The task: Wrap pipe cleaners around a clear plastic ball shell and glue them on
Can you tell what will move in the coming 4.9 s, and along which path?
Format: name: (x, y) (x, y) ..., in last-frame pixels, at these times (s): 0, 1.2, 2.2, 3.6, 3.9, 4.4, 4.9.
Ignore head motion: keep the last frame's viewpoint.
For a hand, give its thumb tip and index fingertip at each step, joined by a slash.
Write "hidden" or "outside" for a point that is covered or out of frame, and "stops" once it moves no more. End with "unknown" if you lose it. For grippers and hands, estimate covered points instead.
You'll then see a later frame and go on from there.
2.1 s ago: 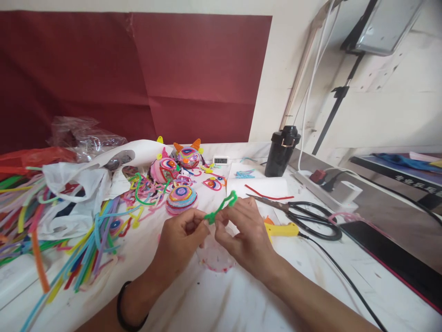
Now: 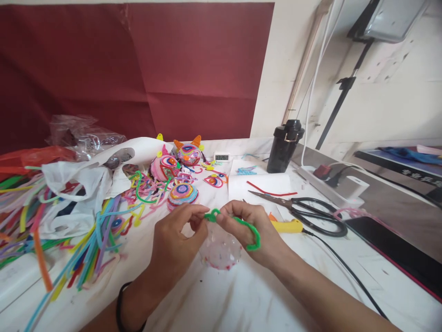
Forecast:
green pipe cleaner: (224, 217) (226, 213) (218, 217) (211, 215) (211, 208) (212, 216) (214, 220)
left hand: (202, 221)/(209, 213) (210, 223)/(214, 221) (206, 215)/(203, 216) (202, 211)/(199, 204) (203, 214)/(196, 207) (210, 219)/(214, 212) (210, 225)/(207, 211)
right hand: (216, 220)/(221, 227) (218, 219)/(221, 213) (230, 221)/(234, 203) (234, 214)/(232, 211) (239, 212)/(240, 206) (229, 219)/(222, 208) (215, 228)/(218, 230)

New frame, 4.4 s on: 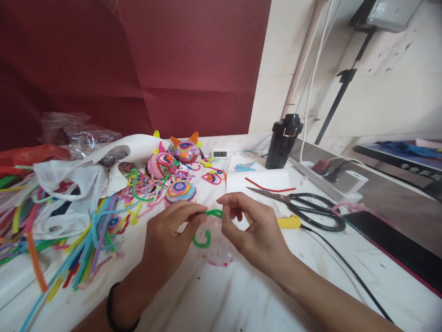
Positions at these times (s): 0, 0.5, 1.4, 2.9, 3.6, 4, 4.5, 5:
green pipe cleaner: (209, 214) (210, 218) (210, 224) (215, 216) (216, 215) (213, 218) (211, 215) (209, 219)
left hand: (206, 217)/(210, 210) (206, 223)/(203, 208) (211, 220)/(209, 222) (211, 217)/(212, 224) (209, 221)/(214, 226) (209, 222)/(212, 230) (207, 223)/(213, 221) (209, 220)/(212, 219)
right hand: (226, 216)/(218, 205) (211, 226)/(214, 228) (214, 220)/(216, 228) (222, 204)/(224, 210) (219, 220)/(218, 227) (222, 221)/(220, 227) (220, 228)/(222, 237) (222, 223)/(222, 228)

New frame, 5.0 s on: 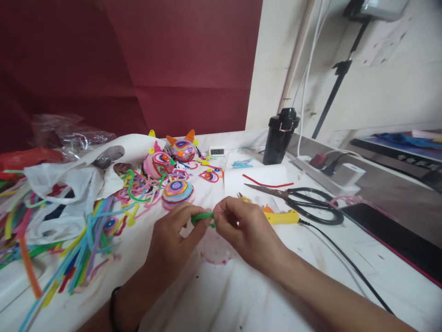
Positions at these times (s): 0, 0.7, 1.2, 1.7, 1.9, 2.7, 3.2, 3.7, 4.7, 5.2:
green pipe cleaner: (205, 218) (209, 223) (213, 217) (208, 210) (209, 215) (218, 238) (217, 235) (218, 240) (215, 232) (216, 246)
left hand: (205, 218)/(208, 217) (204, 224)/(210, 224) (204, 230)/(214, 227) (203, 214)/(207, 219) (202, 217)/(207, 218) (213, 226)/(214, 238) (210, 227)/(212, 239) (209, 224)/(210, 239) (203, 223)/(210, 231) (211, 227)/(215, 238)
right hand: (219, 220)/(218, 226) (217, 227)/(220, 234) (220, 219)/(220, 223) (214, 215)/(208, 217) (212, 215)/(206, 219) (216, 247)/(221, 241) (216, 247)/(225, 237) (221, 241)/(218, 239) (216, 227)/(218, 232) (227, 242)/(223, 239)

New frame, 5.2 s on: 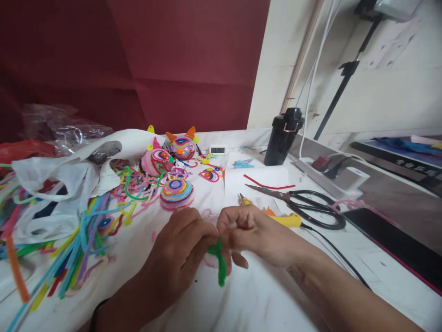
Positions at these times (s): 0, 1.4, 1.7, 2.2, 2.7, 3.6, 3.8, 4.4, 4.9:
green pipe cleaner: (218, 253) (209, 217) (213, 217) (215, 221) (218, 210) (208, 221) (206, 221) (208, 230) (206, 225)
left hand: (213, 231)/(217, 243) (204, 219)/(206, 227) (199, 213)/(204, 223) (198, 215)/(202, 224) (195, 214)/(200, 220) (202, 219)/(204, 228) (202, 216)/(203, 225) (203, 220)/(207, 227) (199, 218)/(203, 225)
right hand: (229, 249)/(225, 245) (211, 225)/(212, 228) (214, 223)/(216, 226) (220, 227)/(217, 227) (226, 212)/(225, 210) (219, 220)/(215, 224) (220, 222)/(215, 228) (219, 227)/(212, 231) (219, 228)/(211, 237)

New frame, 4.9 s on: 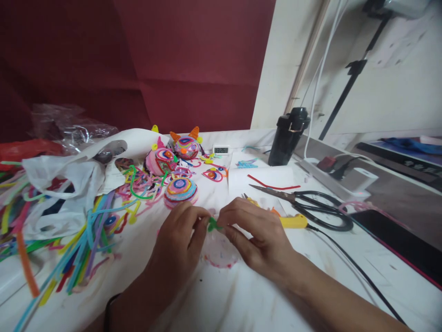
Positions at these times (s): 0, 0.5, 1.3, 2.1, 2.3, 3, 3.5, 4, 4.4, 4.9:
green pipe cleaner: (213, 224) (217, 228) (215, 227) (209, 236) (211, 236) (216, 237) (208, 235) (212, 235) (218, 241) (224, 231)
left hand: (206, 217)/(209, 224) (213, 225)/(221, 229) (214, 223)/(218, 223) (204, 219)/(206, 226) (207, 221)/(209, 227) (211, 218)/(209, 225) (211, 215)/(205, 226) (220, 218)/(207, 227) (219, 229)/(213, 238) (219, 226)/(213, 235)
right hand: (226, 227)/(218, 235) (224, 227)/(220, 230) (223, 223)/(224, 220) (218, 225)/(219, 219) (217, 224)/(217, 225) (221, 224)/(215, 239) (218, 228)/(209, 236) (215, 245)/(220, 239) (209, 250)/(221, 243) (212, 225)/(227, 222)

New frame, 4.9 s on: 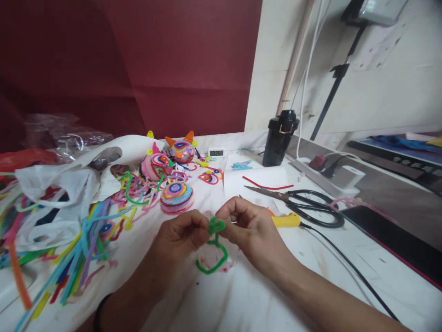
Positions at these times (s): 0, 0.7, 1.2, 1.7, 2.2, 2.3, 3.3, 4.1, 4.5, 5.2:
green pipe cleaner: (216, 233) (214, 236) (214, 232) (212, 233) (208, 235) (211, 234) (210, 244) (203, 226) (209, 228) (211, 226)
left hand: (212, 228)/(207, 238) (214, 225)/(213, 234) (216, 229)/(214, 236) (212, 226)/(213, 224) (203, 222)/(212, 221) (203, 223)/(213, 223) (217, 227)/(213, 235) (206, 215)/(201, 226) (208, 220)/(205, 230) (211, 224)/(210, 233)
right hand: (204, 227)/(219, 224) (211, 241)/(218, 232) (221, 227)/(222, 232) (221, 225)/(220, 234) (209, 238)/(215, 232) (211, 231)/(217, 234) (215, 226)/(219, 230) (207, 233)/(205, 245) (208, 238)/(213, 246) (215, 220)/(215, 229)

